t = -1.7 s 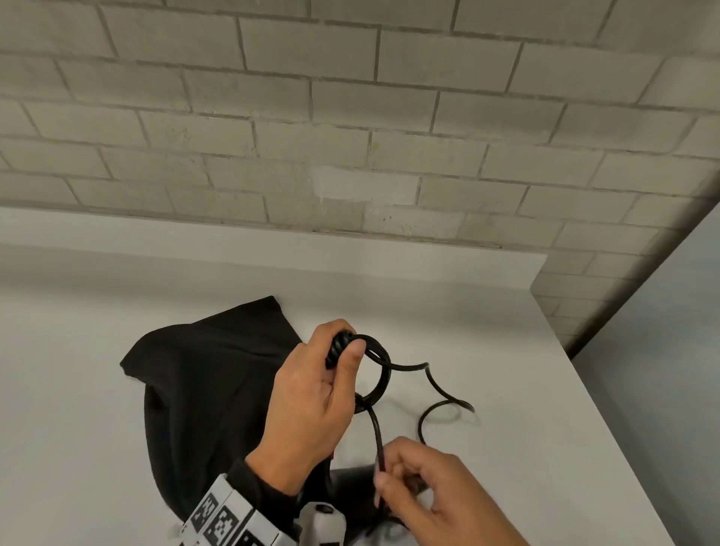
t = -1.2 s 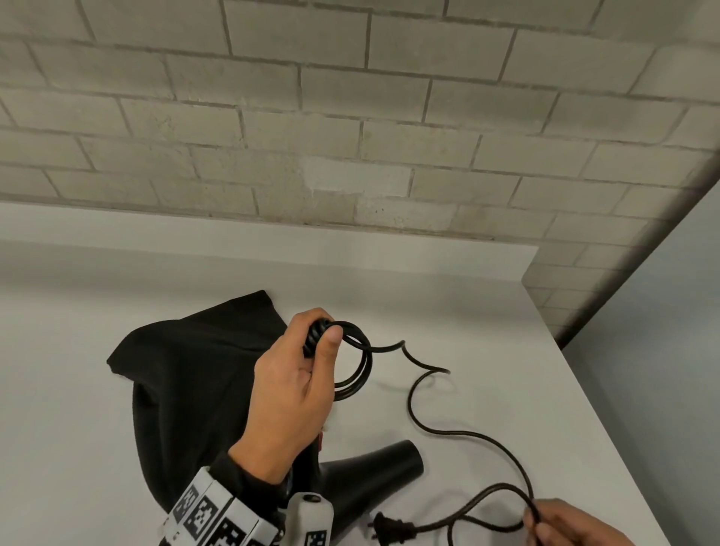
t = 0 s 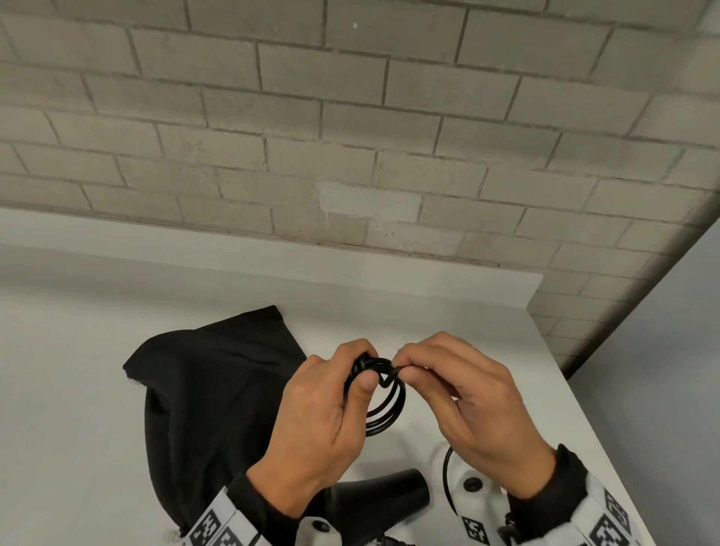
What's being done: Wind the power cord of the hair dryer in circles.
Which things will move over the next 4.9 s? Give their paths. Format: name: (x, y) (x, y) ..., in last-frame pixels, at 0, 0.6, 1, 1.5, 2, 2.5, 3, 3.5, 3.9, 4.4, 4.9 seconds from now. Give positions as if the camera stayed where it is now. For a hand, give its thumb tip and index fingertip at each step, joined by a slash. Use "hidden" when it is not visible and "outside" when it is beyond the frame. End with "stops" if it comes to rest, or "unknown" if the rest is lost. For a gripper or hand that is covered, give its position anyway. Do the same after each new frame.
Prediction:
black power cord: (382, 391) (387, 404) (391, 414) (391, 404) (388, 397) (376, 380) (365, 375) (367, 383) (372, 381) (362, 379) (359, 380)
black hair dryer: (362, 507) (363, 516) (365, 518) (365, 513) (364, 508) (358, 492) (347, 496) (351, 495) (360, 499) (355, 492) (354, 494)
left hand: (373, 369)/(380, 357) (395, 387)/(388, 378) (391, 393)/(391, 384) (382, 387)/(386, 375) (385, 389)/(366, 335) (360, 364)/(361, 347) (356, 362)/(356, 345) (351, 354)/(351, 342) (353, 355)/(355, 345) (346, 354)/(353, 347) (336, 348)/(341, 341)
right hand: (404, 370)/(393, 363) (389, 356)/(377, 360) (391, 366)/(377, 364) (382, 401)/(371, 378) (375, 392)/(371, 395) (370, 390)/(391, 363) (337, 412)/(335, 392) (363, 466)/(373, 453) (405, 501)/(417, 471) (495, 465)/(499, 488) (545, 472)/(540, 480)

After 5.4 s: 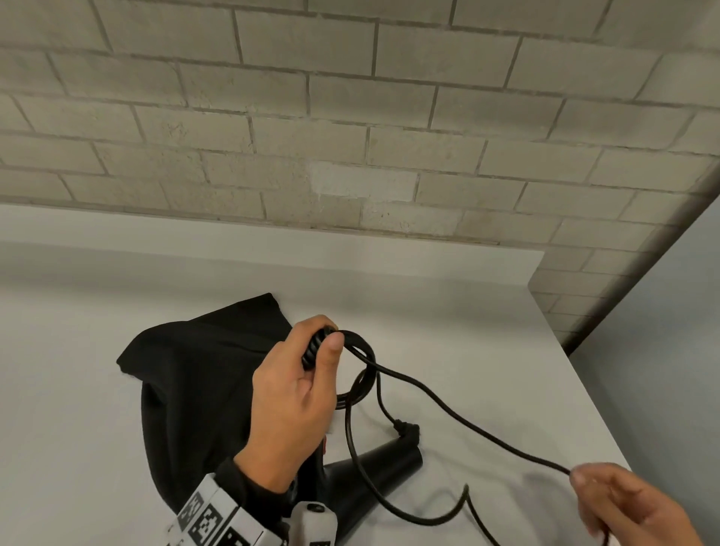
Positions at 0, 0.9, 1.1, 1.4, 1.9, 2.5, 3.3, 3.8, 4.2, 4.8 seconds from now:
black power cord: (357, 368) (349, 365) (358, 369) (365, 375) (362, 367) (370, 375) (368, 386) (373, 395) (372, 394) (375, 403)
black hair dryer: (352, 484) (346, 484) (354, 489) (353, 497) (355, 490) (361, 495) (359, 503) stops
left hand: (338, 338)/(341, 330) (328, 333)/(334, 326) (344, 339)/(351, 331) (353, 343)/(357, 338) (344, 338)/(352, 335) (352, 341)/(359, 337) (386, 381)/(373, 343) (385, 382)/(376, 351) (372, 375)/(376, 349) (356, 371)/(367, 368)
right hand: (565, 483)/(573, 487) (457, 486)/(446, 474) outside (378, 460)/(362, 461) (501, 519)/(487, 487) (395, 403)/(387, 387) (363, 344)/(356, 345) (374, 340)/(361, 349) (373, 341)/(357, 340) (380, 358)/(367, 363)

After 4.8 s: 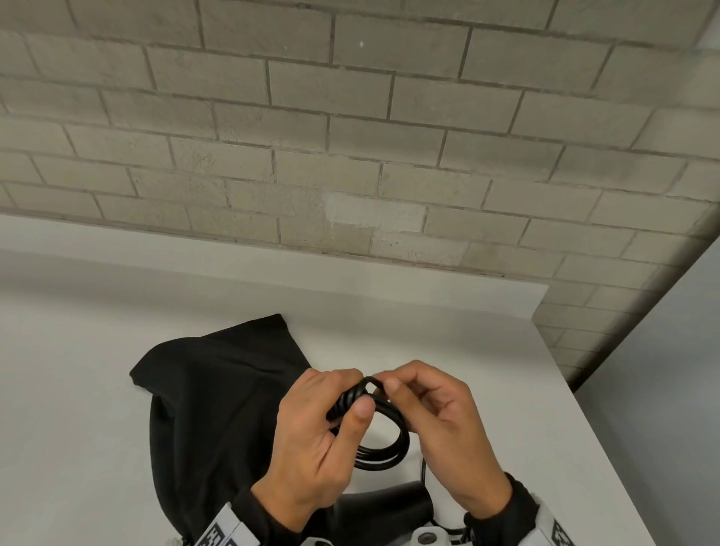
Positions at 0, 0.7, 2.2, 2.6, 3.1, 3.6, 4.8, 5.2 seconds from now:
black power cord: (381, 422) (387, 413) (393, 402) (391, 397) (391, 418) (376, 403) (356, 396) (374, 401)
black hair dryer: (363, 518) (364, 519) (370, 501) (366, 510) (373, 510) (365, 509) (359, 506) (361, 515)
left hand: (366, 390)/(375, 388) (380, 397)/(390, 385) (388, 388)/(389, 380) (384, 378)/(386, 378) (381, 377)/(382, 393) (360, 361)/(367, 375) (336, 356)/(346, 365) (356, 362)/(365, 371)
right hand: (388, 379)/(375, 384) (384, 412)/(380, 421) (406, 420)/(418, 379) (369, 435)/(370, 397) (391, 454)/(408, 468) (401, 502)/(397, 461) (570, 533)/(578, 531) (377, 483)/(374, 453)

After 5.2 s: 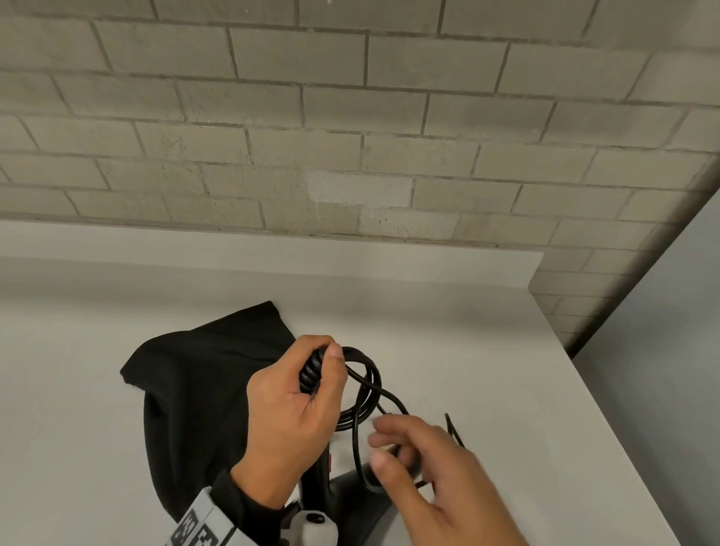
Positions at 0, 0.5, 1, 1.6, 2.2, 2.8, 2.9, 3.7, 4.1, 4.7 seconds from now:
black power cord: (359, 386) (346, 379) (362, 385) (353, 379) (364, 386) (370, 393) (377, 402) (385, 419) (381, 410) (379, 409)
black hair dryer: (350, 503) (351, 490) (360, 493) (355, 487) (361, 494) (357, 498) (359, 502) (360, 504) (356, 499) (355, 493)
left hand: (337, 347)/(349, 355) (328, 342)/(337, 344) (351, 348)/(358, 353) (340, 344)/(348, 350) (355, 351)/(361, 358) (363, 358)/(368, 363) (371, 370)/(378, 371) (387, 389)/(377, 400) (366, 381)/(368, 389) (373, 382)/(377, 374)

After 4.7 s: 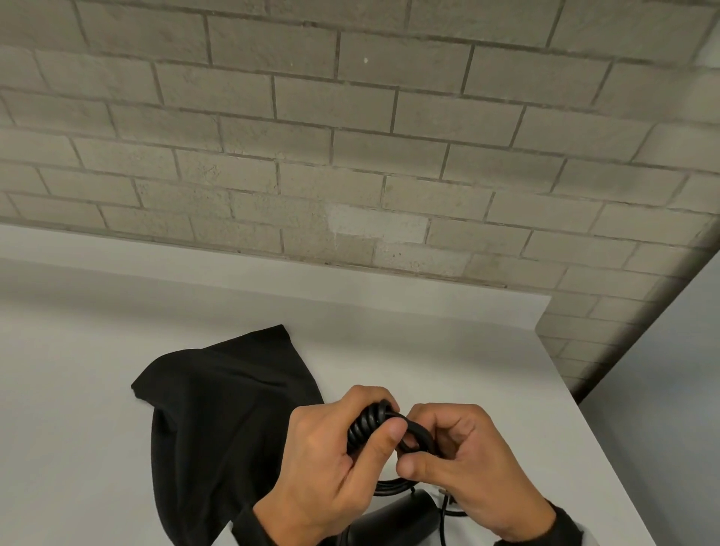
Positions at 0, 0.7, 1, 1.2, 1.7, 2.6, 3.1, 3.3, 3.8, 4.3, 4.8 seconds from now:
black power cord: (403, 444) (401, 437) (398, 435) (400, 434) (399, 427) (396, 429) hidden hidden hidden (389, 418) (376, 414)
left hand: (400, 416)/(401, 408) (394, 405)/(395, 396) (382, 399)/(388, 394) (384, 401)/(392, 396) (389, 394)/(386, 386) (383, 388)/(380, 385) unknown
right hand: (395, 469)/(415, 463) (390, 455)/(401, 456) (386, 492)/(400, 479) (380, 476)/(381, 429) (378, 483)/(401, 469) outside unknown

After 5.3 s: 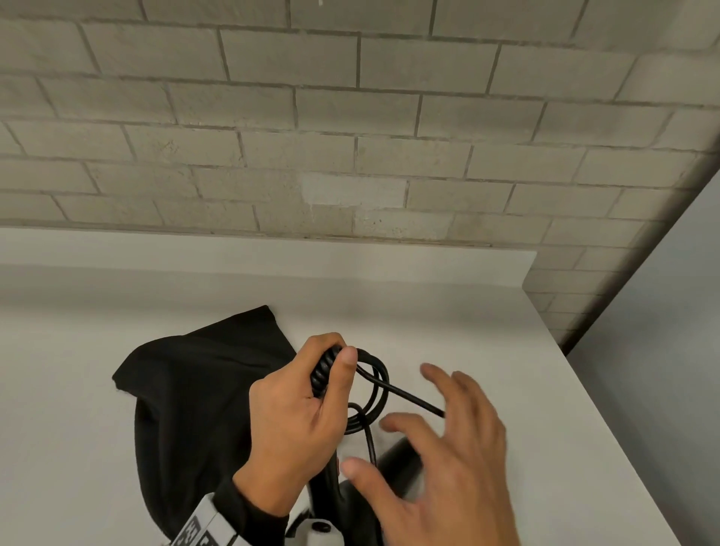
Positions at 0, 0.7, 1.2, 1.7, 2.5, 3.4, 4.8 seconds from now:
black power cord: (366, 390) (375, 391) (374, 391) (374, 394) (392, 415) (392, 432) (390, 376)
black hair dryer: (357, 504) (369, 497) (371, 501) (369, 505) (375, 515) (375, 520) (381, 514)
left hand: (349, 351)/(353, 353) (358, 346)/(359, 350) (363, 350)/(362, 355) (365, 355)/(361, 356) (400, 392)/(385, 374) (381, 404)/(383, 398) (370, 357)/(374, 350)
right hand: (350, 464)/(375, 441) (546, 448)/(518, 450) (540, 456)/(535, 447) (388, 442)/(391, 408) (416, 348)/(403, 346) (410, 397)/(387, 391) (378, 397)/(382, 372)

